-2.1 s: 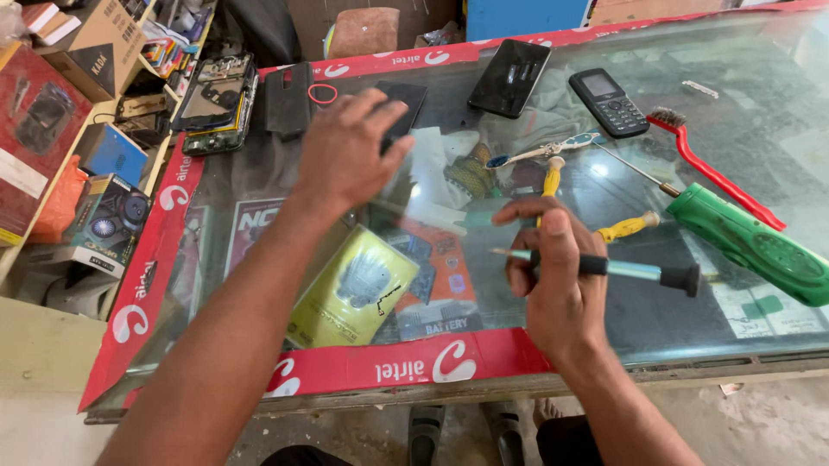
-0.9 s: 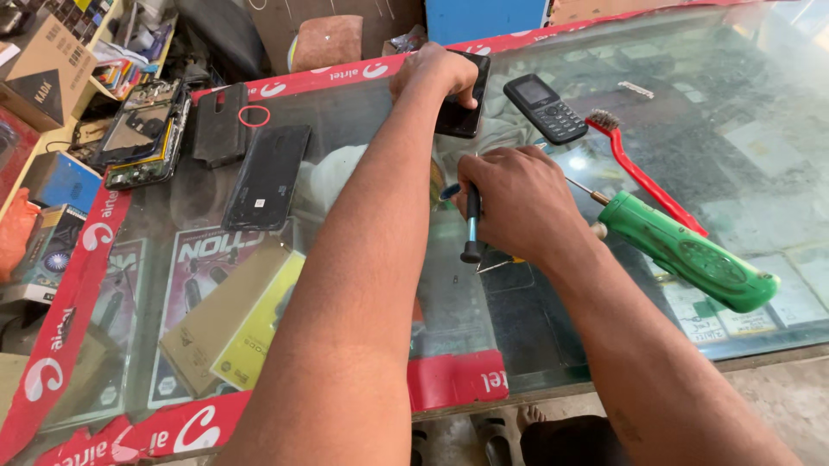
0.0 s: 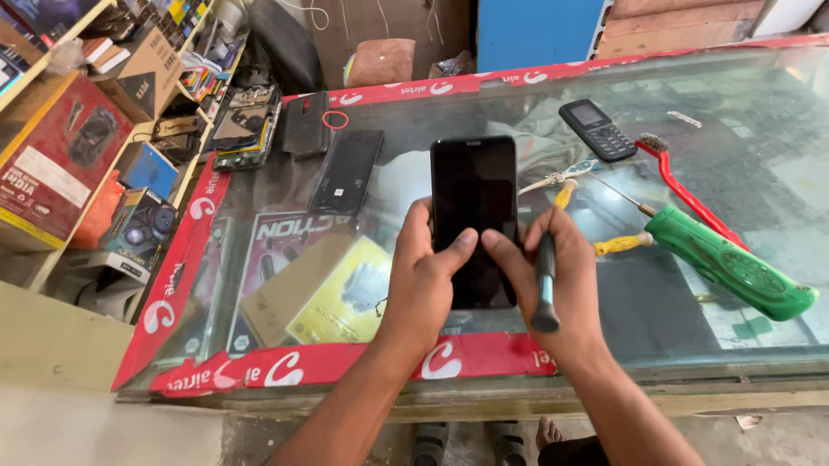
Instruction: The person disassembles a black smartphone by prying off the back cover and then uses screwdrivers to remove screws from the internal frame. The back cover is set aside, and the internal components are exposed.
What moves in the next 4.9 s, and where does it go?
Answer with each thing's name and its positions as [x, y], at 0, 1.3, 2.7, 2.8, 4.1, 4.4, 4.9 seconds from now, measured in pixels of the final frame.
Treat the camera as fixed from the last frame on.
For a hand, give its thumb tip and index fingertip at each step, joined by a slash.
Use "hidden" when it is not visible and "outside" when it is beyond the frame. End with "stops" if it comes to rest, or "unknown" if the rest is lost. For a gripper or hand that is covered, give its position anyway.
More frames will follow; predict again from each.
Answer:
black smartphone: [474, 220] [434, 300] [421, 312] [421, 313] [342, 303] [336, 327] [408, 344]
black and teal screwdriver: [545, 274] [542, 327] [535, 339] [536, 339] [358, 434] [447, 436] [586, 328]
left hand: [476, 231]/[466, 197] [423, 276]/[444, 258] [430, 284]/[438, 252] [431, 286]/[440, 258] [398, 269]/[404, 266] [383, 273]/[386, 255] [393, 329]/[397, 286]
right hand: [491, 237]/[532, 255] [494, 283]/[523, 291] [475, 295]/[516, 298] [474, 295]/[517, 298] [396, 333]/[416, 366] [437, 337]/[473, 368] [513, 303]/[571, 280]

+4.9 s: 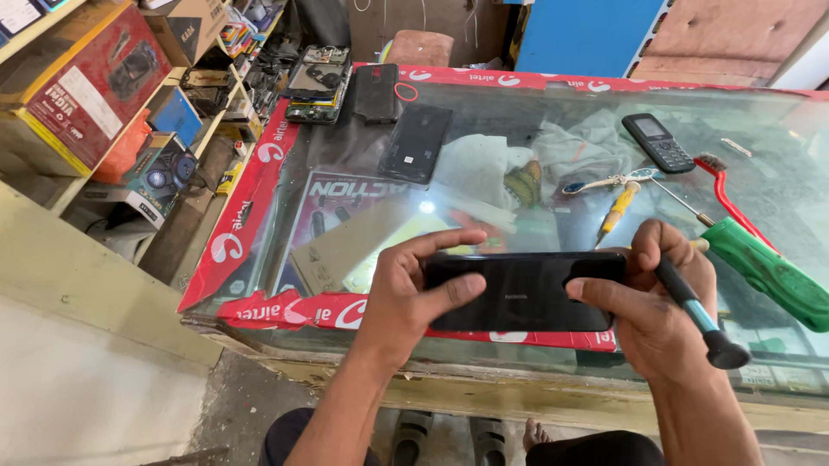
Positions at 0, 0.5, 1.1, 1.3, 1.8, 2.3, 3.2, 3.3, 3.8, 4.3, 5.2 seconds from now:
black smartphone: [525, 291] [552, 302] [494, 260] [486, 248] [504, 266] [500, 267] [505, 277] stops
black and teal screwdriver: [686, 300] [658, 316] [627, 334] [619, 269] [550, 229] [545, 220] [650, 265] [643, 265] [629, 263] [619, 266] [615, 266]
left hand: [474, 288]/[479, 251] [518, 328]/[504, 302] [480, 217]/[496, 215] [469, 208]/[489, 211] [490, 224]/[508, 220] [490, 223]/[506, 219] [493, 234]/[503, 230] stops
right hand: [581, 283]/[645, 268] [555, 285]/[613, 275] [569, 274]/[575, 277] [577, 274]/[610, 325] [632, 235]/[624, 232] [558, 236]/[567, 228] [611, 245]/[621, 224] [596, 236]/[610, 227] [576, 233]/[590, 238] [569, 234]/[581, 238] [564, 229]/[580, 234]

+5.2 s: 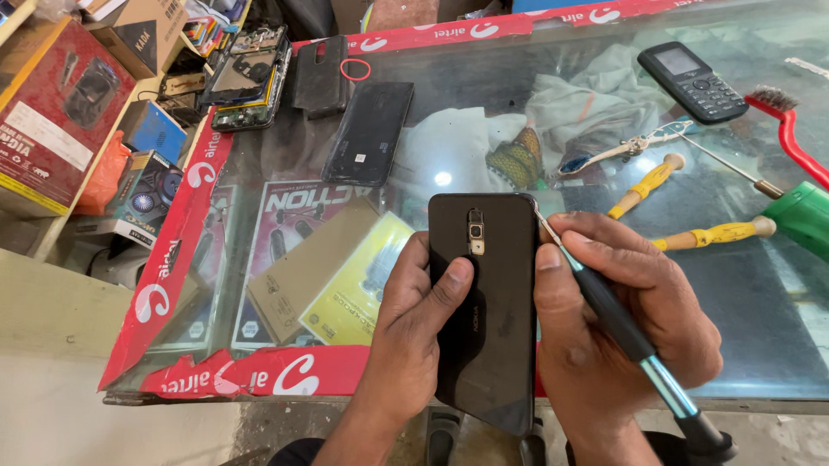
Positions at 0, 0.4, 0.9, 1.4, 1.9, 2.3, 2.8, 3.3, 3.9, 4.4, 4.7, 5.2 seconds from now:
black and teal screwdriver: [624, 330] [628, 334] [631, 335] [628, 332] [626, 335] [626, 335] [627, 334] [630, 336] [635, 334] [690, 236] [547, 215] [525, 191]
right hand: [554, 239]/[579, 244] [548, 232]/[577, 235] [551, 236]/[578, 238] [554, 236]/[579, 236] [553, 237]/[582, 241] [556, 238]/[582, 241] [556, 238]/[583, 240] [556, 240]/[585, 244] [559, 239]/[581, 252] [589, 208]/[620, 182] [531, 244]/[566, 196] [562, 253]/[480, 247]

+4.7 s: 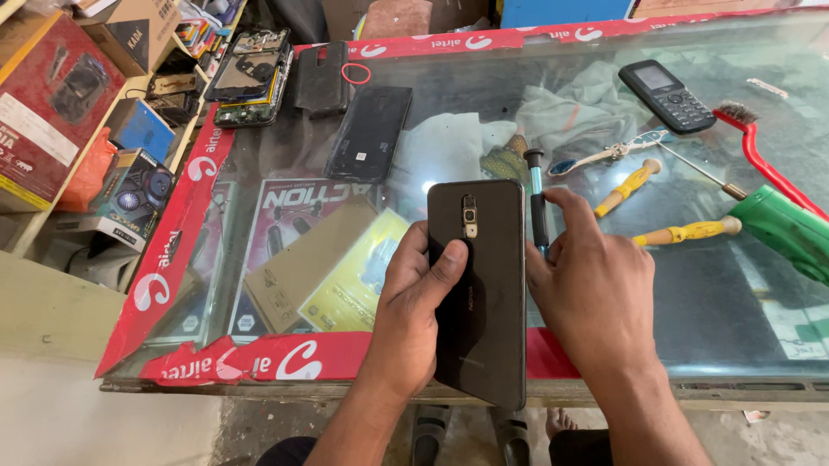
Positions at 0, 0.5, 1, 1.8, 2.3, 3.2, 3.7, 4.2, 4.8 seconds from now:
black smartphone: [478, 293] [479, 298] [527, 295] [510, 322] [508, 321] [510, 317] stops
black and teal screwdriver: [538, 211] [518, 208] stops
left hand: [453, 242]/[470, 230] [460, 243]/[479, 229] [508, 253]/[504, 227] [477, 259]/[494, 199] [476, 258]/[497, 199] [483, 241]/[498, 198] [472, 195]/[482, 203] [468, 192]/[475, 201] [501, 205]/[479, 205]
right hand: [521, 240]/[553, 197] [550, 246]/[474, 242] [581, 239]/[485, 229] [539, 259]/[471, 207] [540, 255]/[465, 218] [537, 246]/[467, 228] [533, 243]/[462, 219] [529, 248]/[460, 214] [526, 238]/[458, 246]

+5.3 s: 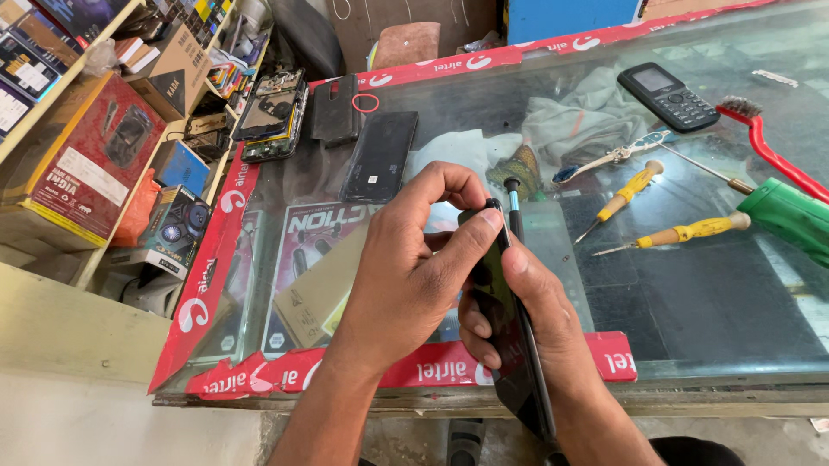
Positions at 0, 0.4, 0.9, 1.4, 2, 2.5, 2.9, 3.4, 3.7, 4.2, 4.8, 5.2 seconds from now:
black smartphone: [512, 318] [511, 316] [509, 314] [510, 313] [501, 304] [500, 297] [501, 296] [502, 297] [502, 297] stops
left hand: [492, 217]/[477, 211] [498, 208]/[485, 210] [490, 206]/[479, 210] [490, 207]/[482, 212] [512, 409]/[491, 341] [518, 431]/[497, 369] [527, 418]/[496, 357] [520, 414]/[494, 355] [528, 412]/[495, 356] [524, 414]/[494, 355] [518, 409]/[494, 349] [514, 409]/[492, 352]
right hand: [521, 246]/[463, 245] [521, 241]/[466, 242] [516, 239]/[464, 243] [514, 236]/[464, 245] [507, 245]/[466, 232] [507, 230]/[476, 254] [509, 227]/[478, 259] [510, 226]/[480, 257] [509, 228]/[475, 259] [512, 222]/[467, 262] [515, 216]/[472, 267] [516, 214]/[471, 266]

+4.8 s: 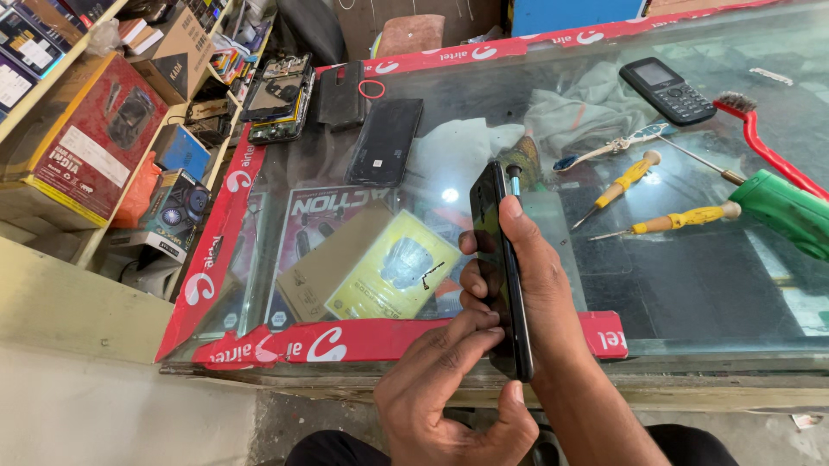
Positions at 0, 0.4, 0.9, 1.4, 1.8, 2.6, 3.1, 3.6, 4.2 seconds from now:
black smartphone: [503, 269] [503, 269] [511, 269] [517, 264] [516, 265] [509, 265] [481, 272] [477, 274] [474, 280]
black back cover with camera cutout: hidden hidden hidden [480, 260] [458, 254] [359, 274] [338, 277] [347, 272] [339, 272]
left hand: [513, 380]/[492, 324] [509, 380]/[489, 327] [508, 377]/[489, 326] [500, 362]/[480, 318] [451, 352]/[447, 334] [307, 337]/[322, 339] [290, 339]/[305, 342] [313, 344]/[316, 336] [407, 320]/[402, 296]
right hand: [516, 198]/[472, 248] [517, 197]/[471, 247] [524, 196]/[474, 247] [538, 189]/[473, 240] [543, 193]/[465, 212] [552, 196]/[472, 206] [512, 210]/[476, 203] [496, 229]/[484, 207] [502, 322]/[499, 278]

